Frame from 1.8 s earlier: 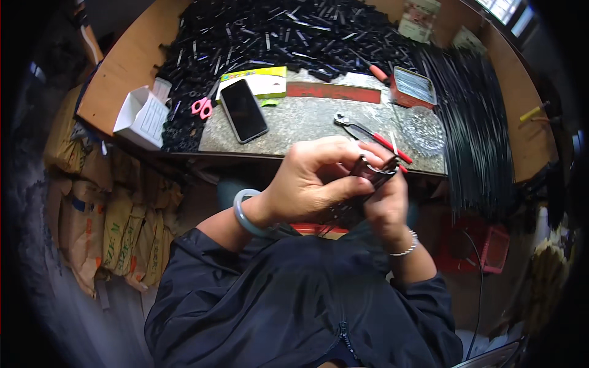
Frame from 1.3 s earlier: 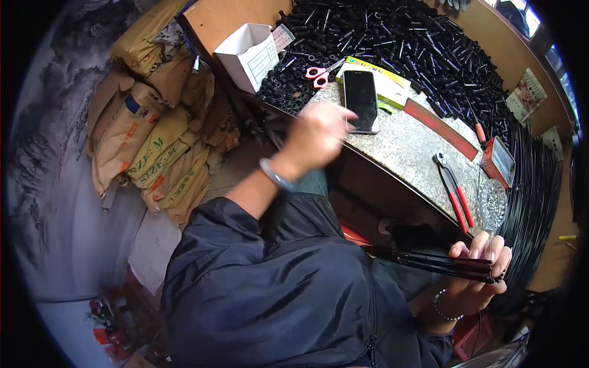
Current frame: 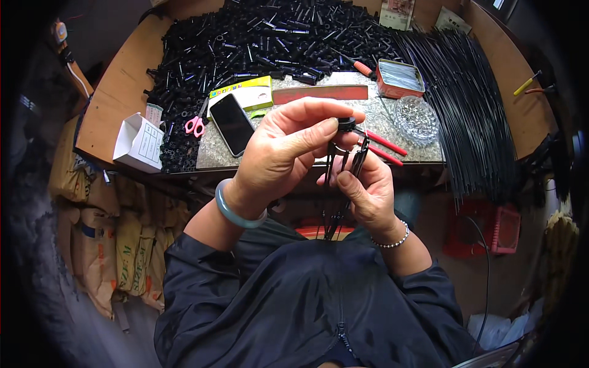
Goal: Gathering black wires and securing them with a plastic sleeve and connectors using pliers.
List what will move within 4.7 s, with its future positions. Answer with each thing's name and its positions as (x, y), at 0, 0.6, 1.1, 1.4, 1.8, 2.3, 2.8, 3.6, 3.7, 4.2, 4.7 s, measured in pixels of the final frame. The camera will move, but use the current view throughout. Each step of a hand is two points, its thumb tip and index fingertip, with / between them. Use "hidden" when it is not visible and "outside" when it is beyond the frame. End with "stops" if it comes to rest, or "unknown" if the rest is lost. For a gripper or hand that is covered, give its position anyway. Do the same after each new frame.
black wire rib bundle tied with thin wire: (342, 184) (344, 184) (345, 190) (345, 194) (345, 195) (342, 204) (339, 211) (327, 147) (323, 147) (316, 162) (306, 185)
round black plastic sleeve: (345, 124) (355, 128) (352, 147) (351, 152) (349, 145) (358, 165) (345, 151) (325, 131) (322, 132) (315, 145) (306, 173)
left hand: (326, 124)/(346, 106) (337, 128)/(354, 106) (351, 165)/(358, 138) (346, 171)/(354, 144) (349, 165)/(354, 139) (348, 187)/(359, 125) (341, 164)/(352, 134) (337, 149)/(343, 91) (335, 144)/(339, 90) (336, 148)/(331, 106) (329, 170)/(329, 140)
right hand: (338, 178)/(337, 168) (340, 176)/(338, 169) (349, 182)/(343, 172) (350, 181)/(342, 172) (355, 176)/(342, 164) (357, 187)/(334, 171) (340, 182)/(345, 177) (316, 166)/(312, 152) (313, 164)/(317, 147) (305, 174)/(309, 159) (311, 188)/(324, 171)

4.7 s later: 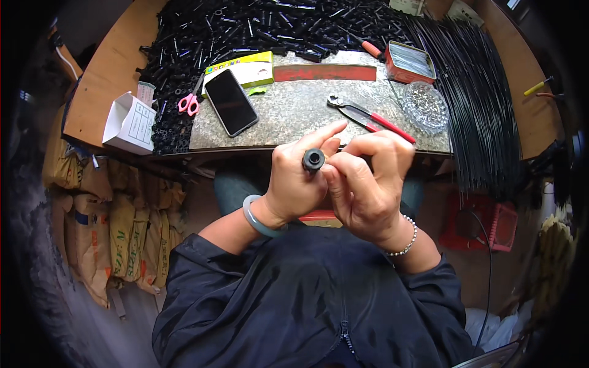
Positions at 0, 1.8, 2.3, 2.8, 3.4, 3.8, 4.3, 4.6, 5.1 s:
black wire rib bundle tied with thin wire: (313, 171) (287, 148) (294, 160) (305, 161) (310, 160) (289, 161) (312, 165) (319, 178) (316, 180)
round black plastic sleeve: (314, 158) (289, 133) (296, 147) (308, 150) (312, 148) (289, 151) (315, 154) (321, 168) (318, 170)
red-handled pliers: (364, 117) (354, 159) (351, 173) (352, 194) (357, 177) (418, 100) (424, 94) (375, 209) (360, 240)
left hand: (340, 156)/(341, 122) (307, 121)/(318, 110) (317, 134)/(328, 121) (329, 139)/(342, 125) (332, 138)/(343, 123) (317, 133)/(328, 120) (339, 139)/(350, 127) (350, 154)/(358, 145) (346, 151)/(357, 144)
right hand: (321, 176)/(336, 158) (389, 195)/(393, 172) (383, 205)/(380, 174) (376, 258)/(356, 233) (366, 208)/(373, 210) (436, 113)/(438, 109) (429, 111)/(431, 106) (360, 151)/(368, 141) (344, 176)/(356, 160)

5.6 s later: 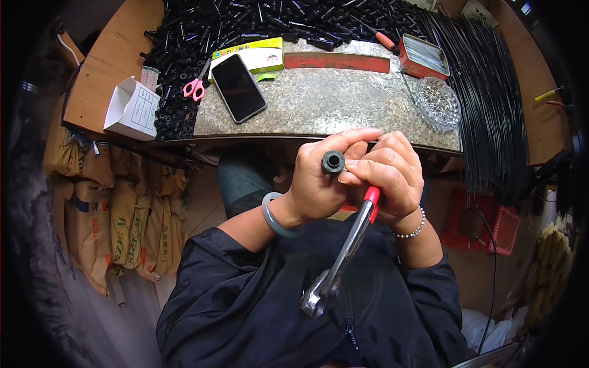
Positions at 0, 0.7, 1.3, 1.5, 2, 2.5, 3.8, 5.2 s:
black wire rib bundle tied with thin wire: (331, 173) (312, 153) (310, 141) (313, 137) (311, 129) (346, 132) (233, 221) (235, 218)
round black plastic sleeve: (333, 162) (312, 141) (311, 127) (315, 124) (314, 114) (361, 96) hidden hidden
red-handled pliers: (350, 247) (381, 94) (373, 163) (377, 160) (379, 156) (397, 117) (404, 120) (404, 120)
left hand: (377, 168)/(372, 130) (346, 130)/(352, 109) (339, 114)/(352, 99) (337, 111)/(346, 98) (340, 103)/(352, 100) (363, 141)/(356, 123) (244, 245)/(233, 237) (253, 258)/(249, 244)
right hand: (336, 180)/(351, 163) (363, 156)/(371, 125) (401, 205)/(391, 182) (398, 199)/(402, 200) (400, 186)/(408, 191) (405, 133)/(412, 115) (370, 103)/(373, 95) (370, 103)/(372, 97)

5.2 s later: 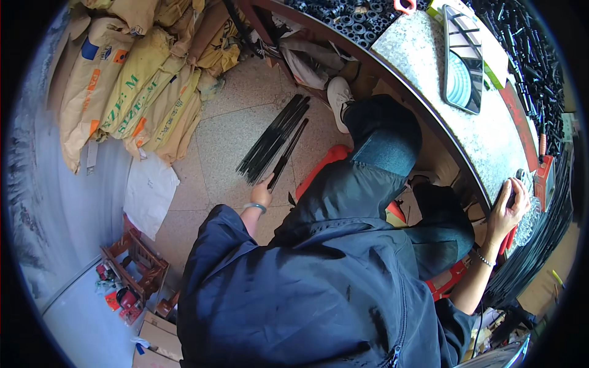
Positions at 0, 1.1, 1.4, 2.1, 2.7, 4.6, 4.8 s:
small pink scissors: (406, 4) (406, 4) (406, 4) (406, 4) (406, 4) (374, 17) (409, 76)
left hand: (268, 192)/(272, 174) outside outside unknown

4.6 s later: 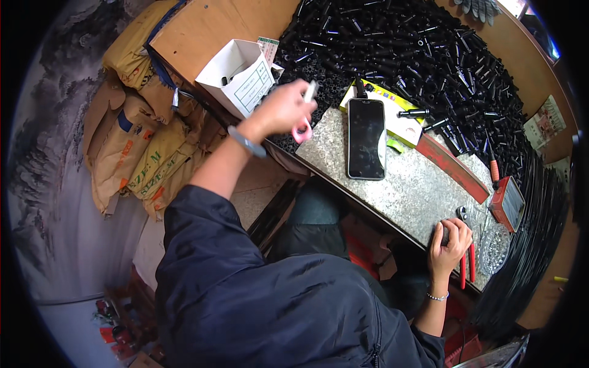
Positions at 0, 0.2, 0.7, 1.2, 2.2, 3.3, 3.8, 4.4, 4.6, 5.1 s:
small pink scissors: (303, 124) (331, 161) (330, 163) (330, 163) (330, 163) (300, 4) (314, 48) stops
left hand: (312, 105)/(310, 97) (339, 141)/(337, 120) (338, 95)/(335, 82) (305, 118)/(309, 101) (337, 64)/(336, 58) (313, 6)/(304, 1) (336, 46)/(332, 38) (429, 55)/(439, 44) (324, 108)/(324, 92) (346, 76)/(335, 64)

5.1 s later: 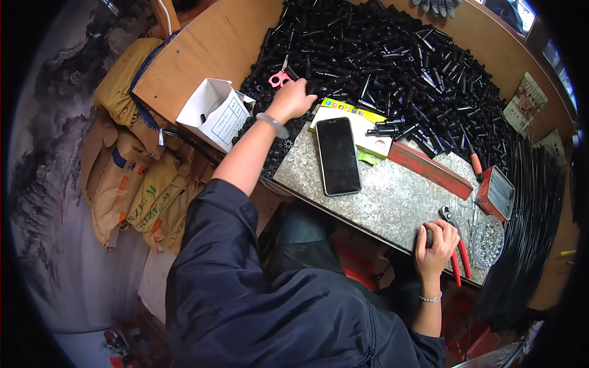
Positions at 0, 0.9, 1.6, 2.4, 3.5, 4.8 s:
bunch of long loose black wire ribs: hidden hidden hidden (546, 225) (546, 133) (448, 170)
left hand: (313, 98)/(302, 88) (411, 132)/(416, 80) outside/(517, 330) (409, 298)/(425, 274) (523, 226)/(531, 131) (474, 198)/(482, 144)
right hand: (424, 228)/(430, 226) (481, 252)/(491, 248) (518, 237)/(524, 240) (537, 249)/(536, 255) (540, 250)/(536, 255) (482, 243)/(472, 229)

